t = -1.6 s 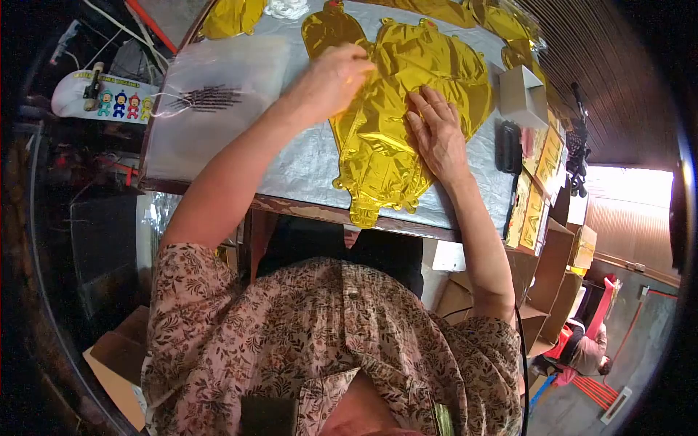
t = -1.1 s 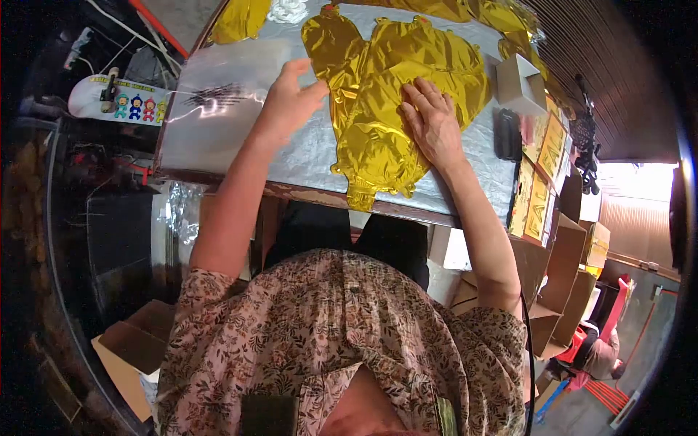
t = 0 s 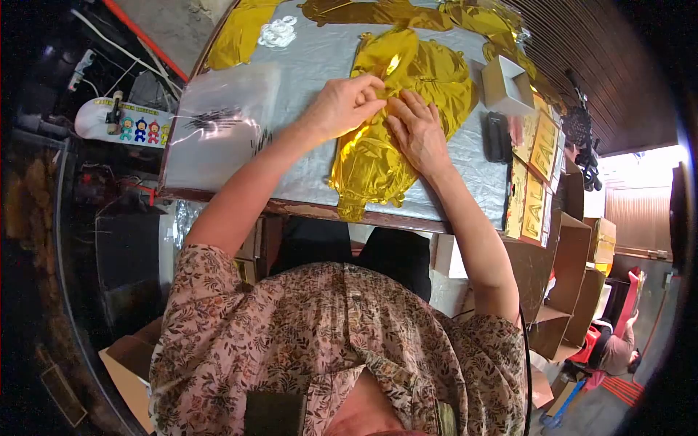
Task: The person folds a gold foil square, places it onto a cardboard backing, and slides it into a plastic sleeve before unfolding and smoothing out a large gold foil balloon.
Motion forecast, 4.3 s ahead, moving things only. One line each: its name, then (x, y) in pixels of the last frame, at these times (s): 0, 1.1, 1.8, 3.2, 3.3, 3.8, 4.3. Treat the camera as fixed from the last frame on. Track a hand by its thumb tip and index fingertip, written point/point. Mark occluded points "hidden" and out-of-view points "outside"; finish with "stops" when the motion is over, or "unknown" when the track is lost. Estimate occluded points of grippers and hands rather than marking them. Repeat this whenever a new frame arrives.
large gold foil balloon: (399, 118) (389, 121) (382, 118) (381, 119) (381, 120) (382, 121) (394, 116)
left hand: (379, 104)/(380, 89) (362, 86)/(369, 68) (362, 87)/(364, 77) (369, 98)/(367, 71) (371, 111)/(364, 66) stops
right hand: (391, 119)/(394, 100) (388, 115)/(383, 88) (358, 173)/(347, 159) (361, 172)/(338, 158) (360, 174)/(337, 160) (345, 176)/(329, 146) (355, 174)/(339, 141)

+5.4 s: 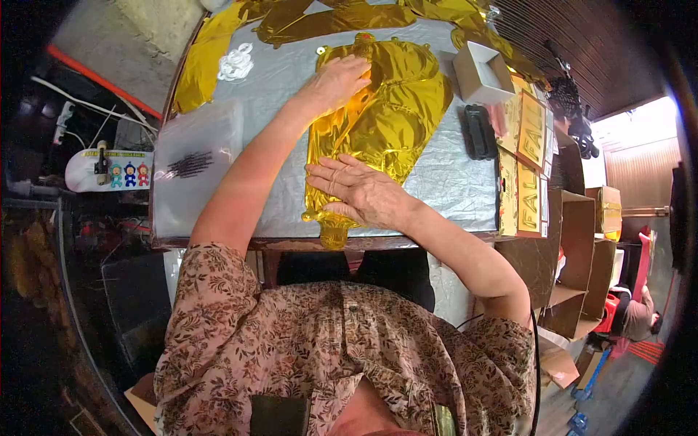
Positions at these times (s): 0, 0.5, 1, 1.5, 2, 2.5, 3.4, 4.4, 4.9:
left hand: (365, 80)/(367, 63) (368, 87)/(366, 66) (373, 90)/(365, 70) (378, 93)/(370, 71) (333, 62)/(331, 52) (321, 64)/(309, 49) (317, 68)/(306, 52) (321, 76)/(310, 58) (320, 73)/(308, 53)
right hand: (327, 211)/(311, 178) (388, 92)/(391, 65) unknown

